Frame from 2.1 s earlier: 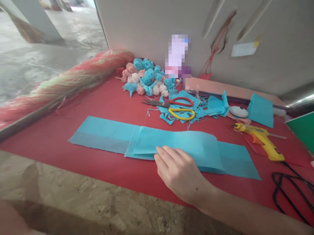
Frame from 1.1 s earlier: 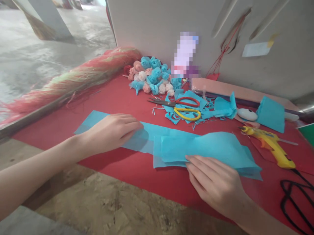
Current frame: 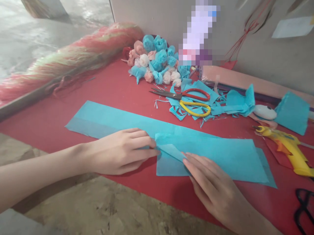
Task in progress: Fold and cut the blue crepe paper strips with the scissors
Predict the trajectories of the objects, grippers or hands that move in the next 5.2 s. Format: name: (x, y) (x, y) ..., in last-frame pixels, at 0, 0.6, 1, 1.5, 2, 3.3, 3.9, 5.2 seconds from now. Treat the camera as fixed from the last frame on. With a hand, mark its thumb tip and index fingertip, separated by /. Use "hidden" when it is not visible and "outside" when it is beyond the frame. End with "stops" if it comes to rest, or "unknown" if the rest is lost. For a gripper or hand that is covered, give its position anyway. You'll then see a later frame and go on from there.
folded blue crepe paper strip: (209, 155) (210, 158) stops
left hand: (145, 157)/(159, 157) (147, 162)/(158, 163) (145, 154)/(156, 153) (146, 151)/(154, 149) (151, 165)/(161, 155) (150, 156)/(156, 157) (150, 158)/(157, 157) (147, 156)/(156, 157)
right hand: (196, 176)/(181, 162) (187, 171)/(167, 154) (186, 171)/(165, 154) (190, 168)/(170, 149) (195, 173)/(172, 152) (186, 174)/(167, 154) (183, 175)/(166, 154) (173, 182)/(165, 154)

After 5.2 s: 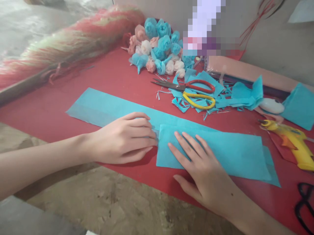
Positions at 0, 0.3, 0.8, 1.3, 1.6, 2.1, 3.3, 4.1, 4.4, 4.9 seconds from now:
folded blue crepe paper strip: (214, 152) (214, 152) (214, 152) (214, 152) (214, 152) (214, 152) (207, 151) (216, 151) (197, 152) (136, 191)
left hand: (148, 147)/(158, 148) (149, 146)/(158, 147) (149, 149)/(162, 149) (148, 162)/(166, 159) (148, 161)/(166, 160) (149, 159)/(167, 159) (148, 161)/(166, 158) (148, 161)/(167, 159) (148, 149)/(168, 148) (192, 129)/(176, 130)
right hand: (174, 173)/(167, 146) (175, 173)/(167, 145) (174, 173)/(167, 145) (175, 173)/(175, 142) (196, 168)/(202, 139) (227, 170)/(239, 144) (257, 143)/(254, 150) (266, 147)/(263, 152) (247, 142)/(245, 147) (181, 142)/(201, 147)

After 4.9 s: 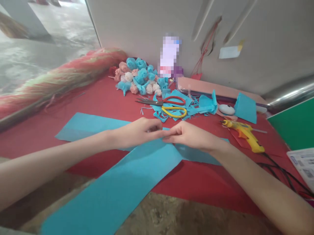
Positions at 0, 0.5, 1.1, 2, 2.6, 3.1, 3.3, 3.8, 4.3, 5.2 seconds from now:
folded blue crepe paper strip: (125, 183) (126, 177) (129, 180) (124, 167) (124, 165) (123, 164) (123, 160) (124, 164) (126, 167) (128, 164)
left hand: (167, 134)/(157, 137) (169, 133)/(155, 139) (169, 134)/(153, 139) (166, 126)/(164, 127) (167, 136)/(168, 142) (163, 132)/(165, 139) (162, 127)/(162, 133) (166, 131)/(167, 137) (167, 130)/(171, 138) (164, 125)/(167, 133)
right hand: (158, 144)/(174, 146) (159, 141)/(174, 145) (164, 145)/(180, 144) (170, 145)/(192, 142) (167, 142)/(189, 139) (177, 152)/(182, 162) (181, 145)/(186, 155) (173, 128)/(172, 139) (171, 129)/(172, 141) (184, 140)/(192, 151)

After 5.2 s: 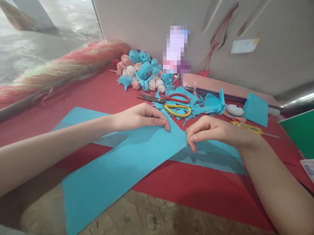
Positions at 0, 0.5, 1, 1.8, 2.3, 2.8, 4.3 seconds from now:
folded blue crepe paper strip: (125, 164) (154, 150) (194, 136) (189, 151) (189, 151) (199, 148) (189, 152)
left hand: (166, 125)/(169, 133) (162, 107)/(169, 104) (160, 98)/(166, 93) (172, 122)/(171, 124) (173, 131)/(177, 139) (159, 144)/(160, 157) (170, 120)/(167, 130)
right hand: (188, 142)/(196, 155) (177, 133)/(179, 140) (185, 127)/(178, 122) (171, 125)/(180, 134) (175, 118)/(184, 133) (194, 102)/(203, 119) (172, 125)/(182, 137)

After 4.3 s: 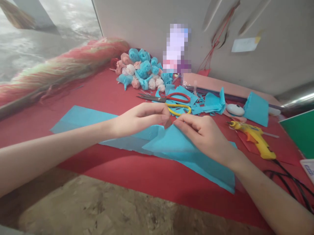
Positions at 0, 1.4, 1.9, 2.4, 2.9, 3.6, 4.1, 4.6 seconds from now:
folded blue crepe paper strip: (189, 151) (199, 144) (190, 133) (171, 154) (168, 156) (167, 178) (168, 180) (166, 180)
left hand: (169, 120)/(167, 130) (163, 121)/(163, 138) (159, 131)/(171, 128) (171, 134)/(173, 132) (179, 139)/(185, 138) (169, 121)/(169, 125) (168, 126)/(171, 128) (166, 125)/(169, 128)
right hand: (172, 124)/(182, 136) (200, 98)/(208, 115) (203, 96)/(201, 108) (198, 97)/(195, 104) (192, 103)/(192, 107) (174, 121)/(175, 123) (172, 125)/(171, 127) (181, 123)/(181, 128)

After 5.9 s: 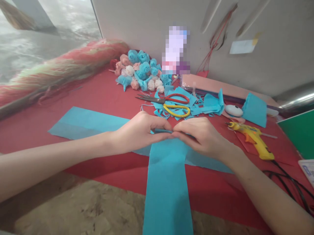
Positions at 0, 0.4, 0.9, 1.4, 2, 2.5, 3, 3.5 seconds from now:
folded blue crepe paper strip: (167, 184) (168, 184) (167, 184) (166, 180) (168, 178) (163, 180) (163, 180) (170, 177)
left hand: (172, 136)/(171, 137) (170, 135)/(170, 137) (172, 133)/(168, 135) (169, 127)/(165, 130) (170, 126)/(166, 128) (170, 123)/(171, 122) (169, 125)/(168, 128) (167, 122)/(166, 124)
right hand: (172, 136)/(174, 137) (175, 136)/(176, 139) (180, 133)/(185, 138) (183, 126)/(186, 132) (187, 120)/(194, 130) (170, 130)/(174, 136) (172, 129)/(171, 136) (180, 123)/(181, 131)

